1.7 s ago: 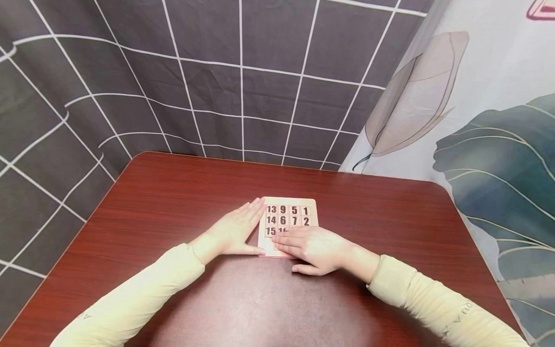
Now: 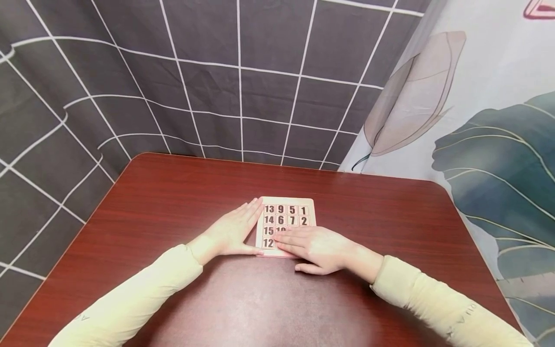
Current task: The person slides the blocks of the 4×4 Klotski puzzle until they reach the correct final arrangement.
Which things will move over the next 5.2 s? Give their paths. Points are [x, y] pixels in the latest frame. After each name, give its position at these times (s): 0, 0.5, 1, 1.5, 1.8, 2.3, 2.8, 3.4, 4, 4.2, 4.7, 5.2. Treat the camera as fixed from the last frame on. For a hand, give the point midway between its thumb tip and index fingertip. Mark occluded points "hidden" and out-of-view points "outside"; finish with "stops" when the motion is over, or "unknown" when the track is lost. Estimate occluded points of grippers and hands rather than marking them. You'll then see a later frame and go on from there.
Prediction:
number 8 tile: hidden [294, 243] [281, 243] stops
number 3 tile: hidden [305, 231] [305, 231] [305, 231] [305, 231] [305, 231] [306, 232] [306, 243] stops
number 2 tile: [304, 221] [304, 221] [304, 221] [304, 221] [304, 221] [304, 221] [304, 221] [304, 221] [305, 220] [305, 220] [304, 227] [306, 232]
right hand: [289, 257] [309, 258] [295, 256] [317, 257] [322, 258] [312, 258] [314, 246] [318, 258] [315, 241] [313, 235] [314, 241] [315, 242]

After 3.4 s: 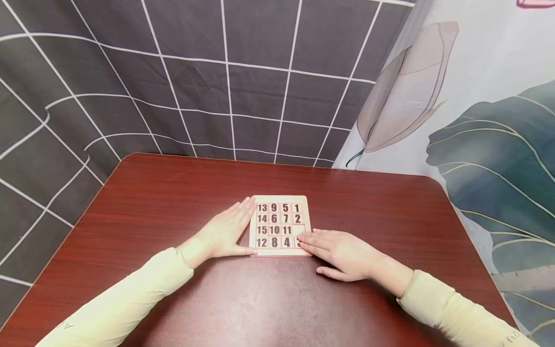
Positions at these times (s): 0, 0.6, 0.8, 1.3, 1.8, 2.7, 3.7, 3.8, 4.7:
number 2 tile: [297, 219] [298, 219] [298, 219] [297, 225] [299, 231] [299, 230] [299, 230] [299, 230] hidden
number 1 tile: [297, 208] [297, 208] [297, 208] [297, 208] [297, 208] [297, 210] [298, 221] [298, 221] hidden
right hand: [312, 257] [308, 240] [307, 234] [307, 240] [308, 241] [306, 226] [294, 222] stops

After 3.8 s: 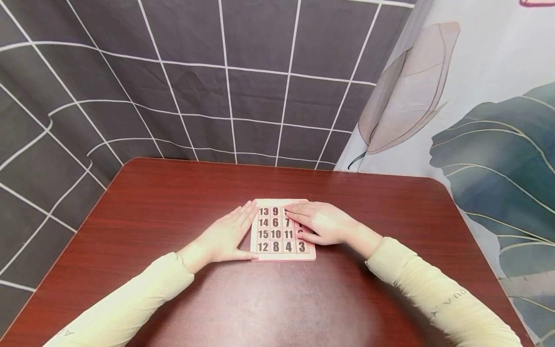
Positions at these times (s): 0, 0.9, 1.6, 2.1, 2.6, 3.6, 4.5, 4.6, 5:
number 9 tile: [275, 211] [275, 211] [285, 211] [286, 211] hidden hidden hidden hidden [287, 211]
number 13 tile: [264, 211] [264, 211] [264, 211] [264, 211] [264, 211] [274, 212] stops
number 14 tile: [264, 223] [264, 223] [264, 223] [264, 223] [264, 223] [264, 223] [263, 212] stops
right hand: [295, 225] [296, 223] [287, 223] [290, 224] [271, 225] [275, 229] [270, 221] [270, 220] [272, 241]

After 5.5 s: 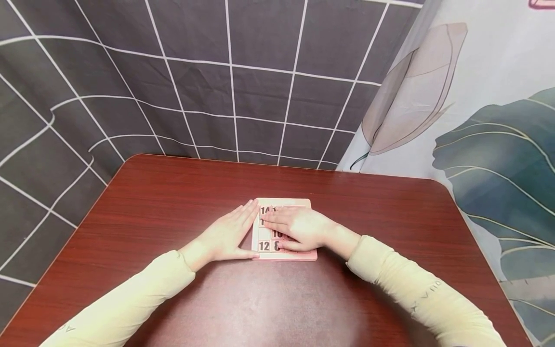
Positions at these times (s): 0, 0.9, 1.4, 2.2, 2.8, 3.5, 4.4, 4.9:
number 12 tile: [264, 246] [265, 234] stops
number 8 tile: [277, 246] [277, 246] [277, 246] [264, 246] stops
number 2 tile: hidden hidden hidden hidden hidden [301, 234] [302, 237] [303, 246]
right hand: [274, 235] [273, 247] [288, 258] [289, 259] [292, 261] [315, 263] [313, 257] [312, 256]

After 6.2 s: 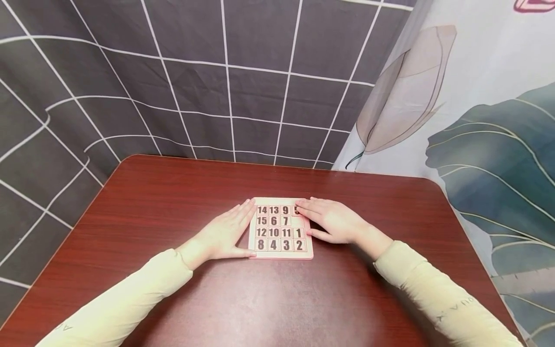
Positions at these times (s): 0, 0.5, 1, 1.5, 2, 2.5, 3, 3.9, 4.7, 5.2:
number 5 tile: [297, 210] [297, 221] stops
number 14 tile: [262, 210] [262, 210] [262, 210] [262, 210] [262, 210] [262, 210] [262, 210] [273, 210] stops
right hand: [305, 223] [306, 233] [290, 224] [299, 225] [285, 222] [291, 223] [273, 222] [280, 224] [271, 221] [270, 235]

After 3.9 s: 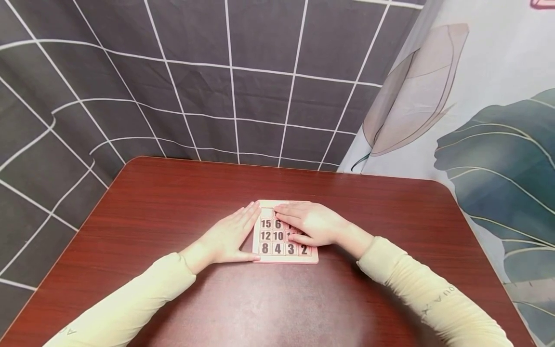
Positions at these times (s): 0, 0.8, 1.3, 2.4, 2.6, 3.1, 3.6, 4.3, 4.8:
number 8 tile: [265, 248] [265, 248] [265, 248] [265, 248] [265, 248] [265, 245] [265, 236] stops
number 4 tile: [277, 249] [277, 249] [277, 249] [277, 249] [277, 249] [277, 249] [277, 249] [277, 249] [265, 248]
right hand: [284, 227] [275, 224] [275, 238] [276, 237] [276, 250] [276, 255] [279, 249] [290, 265] [279, 264]

